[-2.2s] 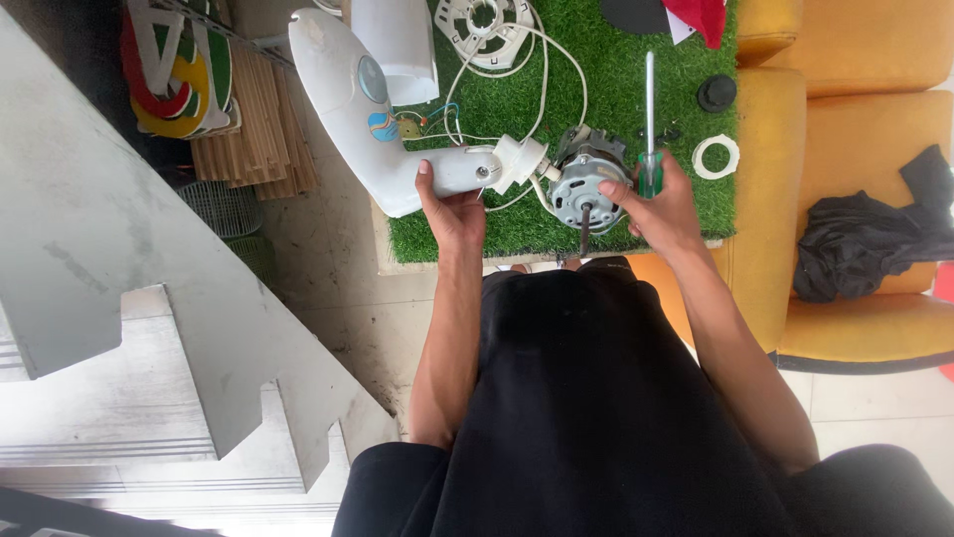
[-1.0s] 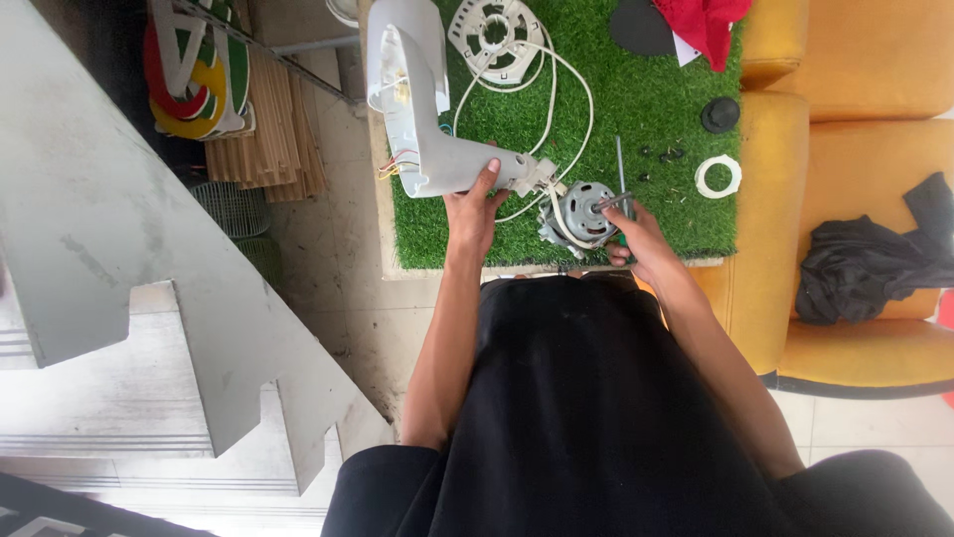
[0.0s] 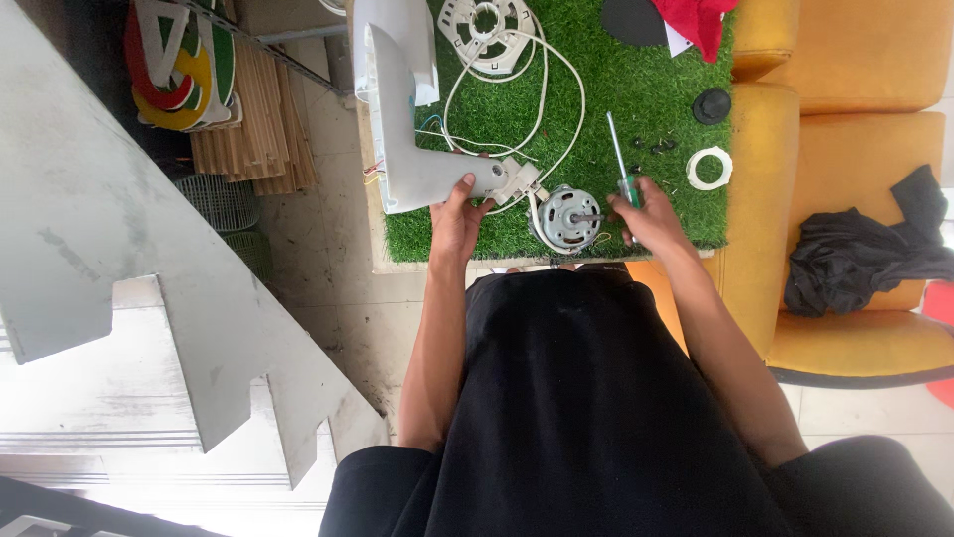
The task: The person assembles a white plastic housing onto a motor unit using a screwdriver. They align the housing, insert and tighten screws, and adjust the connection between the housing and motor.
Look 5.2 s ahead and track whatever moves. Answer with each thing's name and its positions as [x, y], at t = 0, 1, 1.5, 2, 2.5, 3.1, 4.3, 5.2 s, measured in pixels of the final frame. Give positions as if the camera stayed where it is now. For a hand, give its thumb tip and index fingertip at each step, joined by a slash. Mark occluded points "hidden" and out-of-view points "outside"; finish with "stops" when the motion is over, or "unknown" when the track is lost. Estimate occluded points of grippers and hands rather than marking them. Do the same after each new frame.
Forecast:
white plastic fan housing: [408, 157] [401, 186] [373, 175] [423, 185] [466, 190] [422, 202] [429, 224] [437, 223]
gray metal fan motor: [568, 219] [576, 217] [629, 241] [633, 234] [653, 213] [643, 221] [598, 197] [596, 186]
green-handled screwdriver: [625, 173] [589, 128] stops
left hand: [470, 177]/[459, 154] [463, 192]/[455, 169] [447, 217]/[459, 163] [405, 266]/[456, 204] [435, 190]/[474, 180] [400, 214]/[404, 192] [410, 229]/[409, 230] [422, 224]/[416, 227]
right hand: [612, 199]/[617, 197] [562, 253]/[569, 180] [595, 278]/[609, 251] [620, 272]/[620, 231] [645, 260]/[623, 225] [630, 261]/[628, 222] [605, 227]/[580, 175] [599, 218]/[576, 151]

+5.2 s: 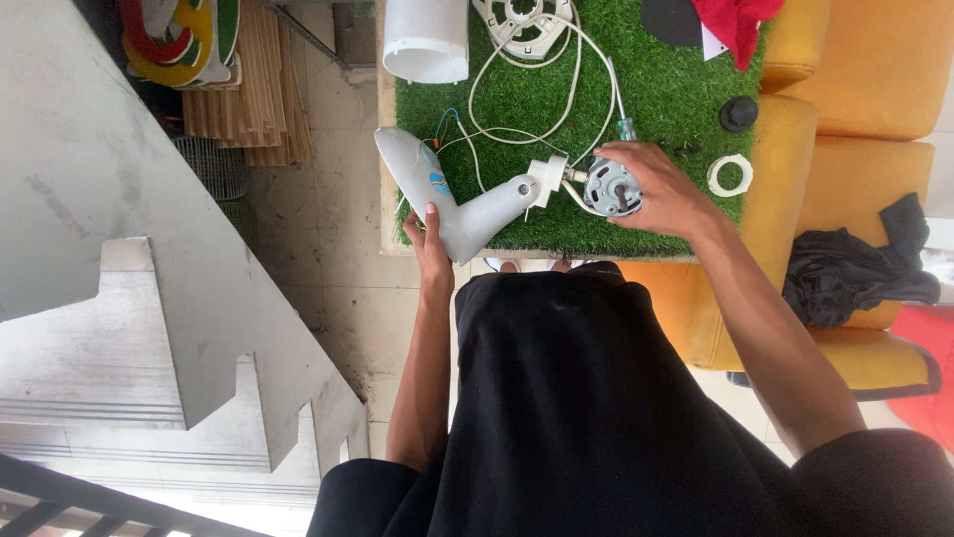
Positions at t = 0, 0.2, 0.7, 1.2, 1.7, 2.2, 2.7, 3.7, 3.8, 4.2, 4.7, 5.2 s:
white plastic fan housing: [443, 209] [443, 209] [433, 207] [435, 262] [455, 279] [451, 273] [450, 273] [450, 273] [450, 274] [449, 276] stops
gray metal fan motor: [614, 188] [616, 189] [616, 211] [603, 168] [566, 125] stops
green-handled screwdriver: [623, 119] [623, 119] [623, 119] [623, 119] [631, 128] [585, 270] [572, 253] [565, 222] [559, 220] [550, 224] [537, 215] [536, 218]
left hand: [429, 208]/[419, 211] [430, 209]/[417, 209] [529, 222]/[515, 181] [536, 238]/[521, 217] [515, 193]/[511, 197] [519, 193]/[516, 209] [519, 191]/[514, 206] [521, 194]/[518, 205] [519, 193]/[518, 205] [519, 195]/[514, 206] [524, 202]/[515, 204] [528, 204]/[517, 204]
right hand: [612, 221]/[599, 151] [612, 223]/[599, 157] [614, 240]/[604, 181] [612, 211]/[600, 168] [632, 165]/[642, 149] [618, 310]/[624, 286] [602, 291]/[609, 267] [589, 263]/[597, 250] [583, 267]/[594, 244] [580, 259]/[577, 258] [576, 264]/[587, 249] [587, 246]/[578, 253]

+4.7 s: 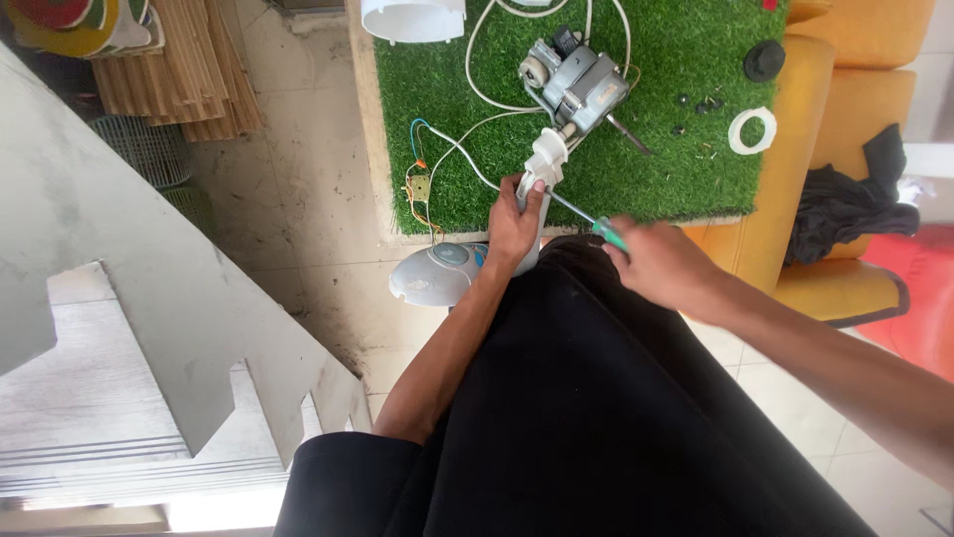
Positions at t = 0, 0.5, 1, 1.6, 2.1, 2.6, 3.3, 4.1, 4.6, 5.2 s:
white plastic fan housing: [465, 268] [466, 270] [464, 270] [467, 271] [468, 270] [469, 270] [468, 268] [468, 267] [468, 265] [501, 259]
green-handled screwdriver: [596, 224] [599, 230] [607, 229] [608, 239] [629, 232] [628, 230] [630, 230] [630, 231] [645, 232] [647, 235]
left hand: [539, 180]/[525, 178] [543, 181]/[527, 179] [543, 183]/[526, 181] [543, 184]/[526, 181] [543, 182]/[526, 180] [542, 184]/[526, 182] [544, 184]/[525, 179] [537, 181]/[524, 170] [517, 183]/[521, 171] [520, 178]/[521, 157]
right hand: [607, 248]/[615, 229] [621, 231]/[605, 233] [628, 230]/[607, 222] [629, 237]/[629, 227] [632, 238]/[641, 215] [631, 245]/[637, 221] [629, 242]/[637, 226] [622, 246]/[623, 228] [621, 247]/[635, 221] [629, 244]/[630, 233]

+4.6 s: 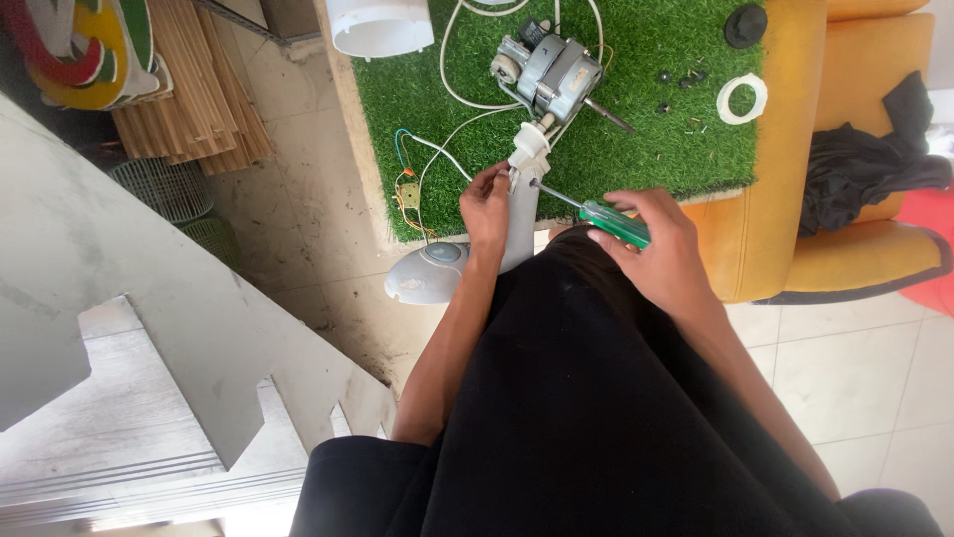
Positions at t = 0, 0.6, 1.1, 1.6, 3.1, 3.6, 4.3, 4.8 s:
white plastic fan housing: [456, 264] [490, 253] [460, 272] [509, 255] stops
green-handled screwdriver: [590, 212] [590, 214] [597, 220] [589, 220] [584, 194] [606, 212] [603, 219] [601, 220]
left hand: [502, 176]/[506, 163] [507, 170]/[505, 150] [610, 127]/[621, 103] [523, 172]/[503, 138] [532, 181]/[500, 138] [532, 182]/[502, 140] stops
right hand: [599, 227]/[609, 199] [608, 223]/[608, 212] [610, 230]/[612, 218] [611, 226]/[608, 225] [560, 195]/[560, 192] [624, 217]/[624, 205] [615, 244]/[617, 210] [620, 232]/[620, 213]

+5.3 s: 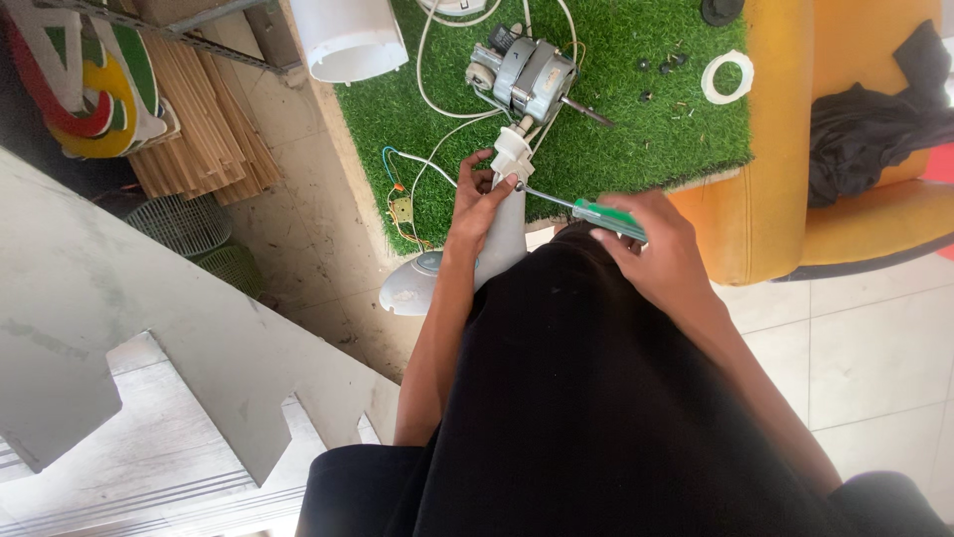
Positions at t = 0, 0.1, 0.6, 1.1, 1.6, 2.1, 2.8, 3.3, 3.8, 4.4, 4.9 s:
white plastic fan housing: [489, 261] [489, 261] [486, 258] [441, 276] [479, 264] [475, 264] [467, 263] [471, 259] [478, 261] [478, 257] [482, 255]
green-handled screwdriver: [581, 209] [581, 210] [573, 206] [581, 212] [580, 211] [579, 212] [581, 206] [617, 205] [640, 214] [720, 220] [704, 224]
left hand: [517, 175]/[488, 149] [516, 176]/[489, 151] [515, 176]/[489, 154] [517, 199]/[518, 173] [513, 191]/[519, 181] [499, 185]/[512, 179] [499, 184]/[504, 183] [505, 180]/[511, 180] [518, 183]/[522, 173] [521, 185]/[525, 175] [520, 185]/[534, 173]
right hand: [598, 230]/[605, 198] [605, 221]/[607, 202] [588, 231]/[592, 202] [605, 222]/[599, 204] [596, 223]/[597, 208] [590, 227]/[595, 210] [591, 227]/[594, 208] [611, 214]/[610, 201] [614, 228]/[616, 204] [693, 239]/[698, 225] [683, 242]/[687, 228]

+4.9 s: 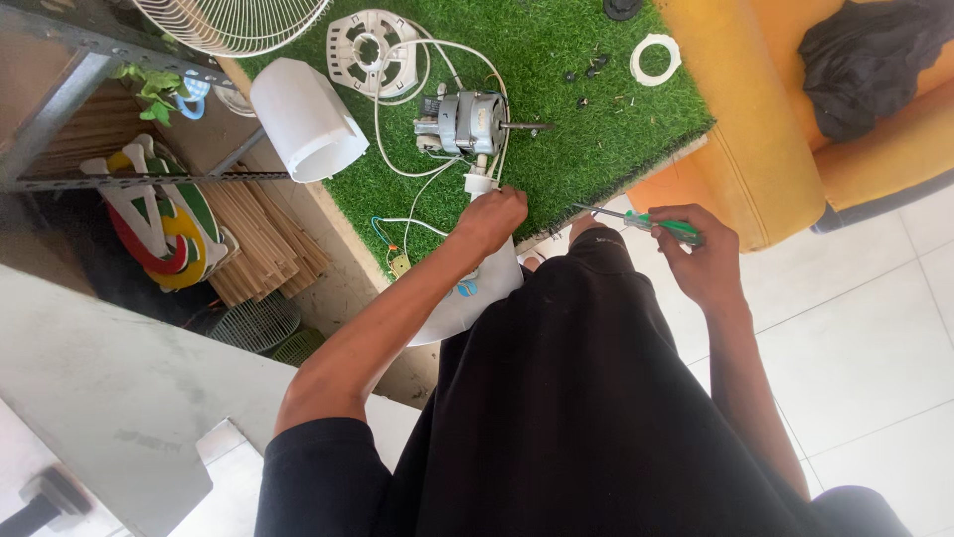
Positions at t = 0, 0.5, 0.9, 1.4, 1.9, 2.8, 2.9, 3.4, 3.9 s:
white plastic fan housing: [473, 294] [433, 313] [477, 291] [475, 295] [430, 318] [429, 340] [435, 339] [455, 337] [464, 322]
gray metal fan motor: [464, 124] [464, 124] [464, 124] [463, 124] [489, 162] [532, 177] [520, 161] [489, 144] [490, 144]
green-handled screwdriver: [637, 219] [638, 134] [565, 102] [521, 115] stops
left hand: [498, 220]/[508, 205] [561, 165]/[562, 142] [497, 182]/[472, 181] [488, 186]/[487, 185] [503, 255]/[498, 222] [519, 250]/[491, 219] [513, 233]/[486, 206] [454, 209]/[469, 191] [511, 239]/[474, 194]
right hand: [656, 233]/[656, 218] [659, 170]/[667, 154] [591, 131]/[593, 114] [546, 175]/[529, 151] [538, 193]/[456, 94] [520, 171]/[538, 129] [506, 157]/[519, 120] [474, 124]/[476, 127] [471, 136]/[484, 125]

